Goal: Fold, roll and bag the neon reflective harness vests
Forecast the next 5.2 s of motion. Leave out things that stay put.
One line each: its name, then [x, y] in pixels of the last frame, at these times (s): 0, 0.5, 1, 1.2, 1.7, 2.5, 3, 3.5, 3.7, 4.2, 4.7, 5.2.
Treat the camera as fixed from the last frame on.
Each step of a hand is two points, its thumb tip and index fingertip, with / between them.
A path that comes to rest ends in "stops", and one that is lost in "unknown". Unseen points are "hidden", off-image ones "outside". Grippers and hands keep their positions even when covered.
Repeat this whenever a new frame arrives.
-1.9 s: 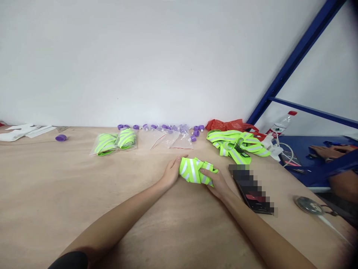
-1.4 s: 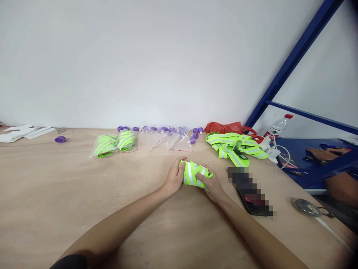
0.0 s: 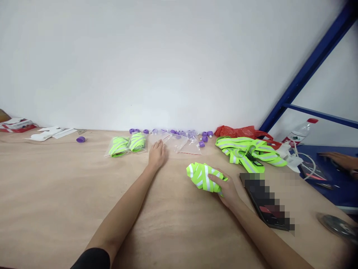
rolled neon reflective vest: [205, 177] [208, 175] [211, 172] [211, 174] [215, 174] [222, 169] [220, 171] [209, 179] [212, 179] [211, 182] [212, 177] [212, 175]
clear zip bag: [159, 143] [175, 144] [188, 148] [190, 146] [178, 156] [175, 175] [166, 170] [177, 172] [181, 168] [181, 160] [182, 153] [184, 154]
left hand: [164, 146]/[165, 142] [172, 149]/[178, 141] [195, 167]/[209, 151] [199, 173]/[216, 158] [196, 172]/[208, 155] [199, 201]/[194, 182] [176, 176]/[178, 179] [185, 168]/[187, 172] [183, 165]/[187, 166] [181, 169]/[188, 158] [186, 169]/[198, 159] [187, 170]/[201, 156]
right hand: [207, 175]/[208, 168] [209, 174]/[211, 169] [215, 183]/[205, 175] [213, 182]/[204, 174] [217, 176]/[213, 167] [227, 166]/[227, 160] [225, 167]/[225, 163] [213, 173]/[209, 169] [216, 174]/[214, 170] [216, 178]/[212, 171] [214, 171]/[213, 170] [217, 170]/[216, 168]

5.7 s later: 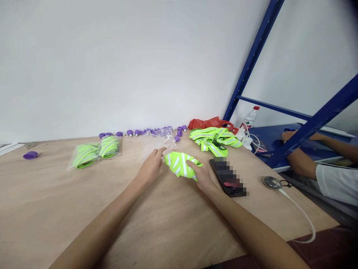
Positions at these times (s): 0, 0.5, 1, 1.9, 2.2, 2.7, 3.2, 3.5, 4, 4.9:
rolled neon reflective vest: [182, 165] [178, 166] [176, 174] [174, 194] [175, 210] [178, 202] [183, 186] [186, 162] [186, 167] [180, 173]
clear zip bag: [153, 152] [159, 154] [156, 155] [159, 183] [154, 192] [155, 184] [148, 172] [148, 162] [153, 165] [154, 174]
left hand: [160, 161]/[167, 149] [162, 158]/[166, 151] [156, 157]/[165, 157] [163, 192]/[173, 153] [166, 208]/[185, 167] [170, 195]/[180, 157] [164, 176]/[167, 147] [165, 175]/[171, 147] [167, 180]/[177, 153] [176, 188]/[180, 155]
right hand: [186, 160]/[187, 158] [185, 175]/[175, 169] [180, 177]/[174, 171] [182, 191]/[177, 181] [186, 205]/[176, 194] [186, 198]/[178, 189] [190, 179]/[184, 171] [191, 157]/[191, 154] [187, 159]/[185, 157] [181, 165]/[180, 164]

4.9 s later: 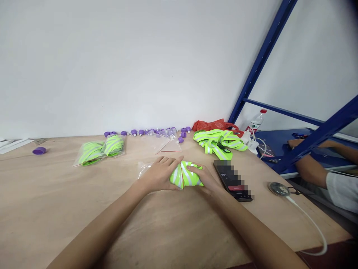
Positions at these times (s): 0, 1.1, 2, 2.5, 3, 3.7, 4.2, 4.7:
rolled neon reflective vest: [184, 175] [178, 179] [178, 189] [177, 193] [174, 187] [171, 191] [169, 200] [171, 190]
clear zip bag: [158, 174] hidden [163, 204] [168, 205] [167, 199] [169, 193] [169, 199] [170, 188]
right hand: [185, 166]/[183, 165] [181, 175]/[179, 168] [181, 179]/[182, 172] [181, 171]/[182, 175] [184, 170]/[182, 170] [185, 171]/[181, 173] [182, 181]/[185, 186] [186, 167]/[185, 166]

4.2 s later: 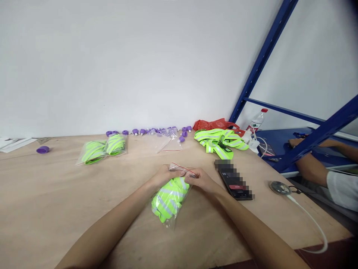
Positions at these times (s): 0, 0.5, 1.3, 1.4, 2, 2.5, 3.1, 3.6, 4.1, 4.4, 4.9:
rolled neon reflective vest: [171, 198] [172, 188] [177, 187] [177, 189] [179, 193] [180, 188] [181, 187] [182, 187] [181, 188] [182, 188] [182, 191]
clear zip bag: [171, 197] [172, 187] [177, 184] [177, 186] [179, 190] [180, 186] [181, 185] [182, 185] [181, 186] [182, 186] [182, 190]
left hand: [185, 173]/[186, 172] [181, 164]/[181, 165] [182, 163]/[180, 167] [183, 165]/[181, 168] [184, 165]/[184, 168] [179, 161]/[181, 167] [173, 160]/[176, 164] [174, 159]/[177, 165] [173, 160]/[177, 167] [174, 161]/[177, 167] [178, 163]/[180, 170]
right hand: [184, 179]/[186, 184] [187, 165]/[186, 164] [185, 167]/[184, 169] [184, 167]/[183, 169] [185, 168]/[184, 172] [185, 166]/[185, 170] [191, 162]/[189, 164] [192, 161]/[188, 163] [191, 162]/[188, 164] [191, 162]/[188, 164] [189, 164]/[188, 169]

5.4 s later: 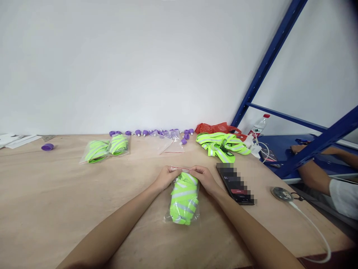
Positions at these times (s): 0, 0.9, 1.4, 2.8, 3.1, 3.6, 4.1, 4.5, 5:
rolled neon reflective vest: [184, 199] [154, 144] [146, 154] [141, 144] stops
clear zip bag: [183, 197] [157, 145] [148, 154] [141, 146] stops
neon vest in clear zip bag: [119, 145] hidden hidden [116, 145] [109, 148] [160, 177] [178, 176] [182, 192] [184, 192]
left hand: [185, 170]/[186, 174] [152, 141]/[150, 144] [149, 166]/[148, 152] [116, 153]/[118, 146] [109, 139]/[112, 139] [162, 157]/[162, 158] [182, 155]/[184, 157] [186, 165]/[185, 169] [186, 168]/[187, 171]
right hand: [188, 171]/[189, 175] [193, 164]/[190, 170] [191, 166]/[189, 171] [189, 168]/[189, 172] [189, 167]/[189, 172] [176, 202]/[176, 170] [182, 178]/[180, 176] [187, 171]/[185, 173] [187, 171]/[186, 172]

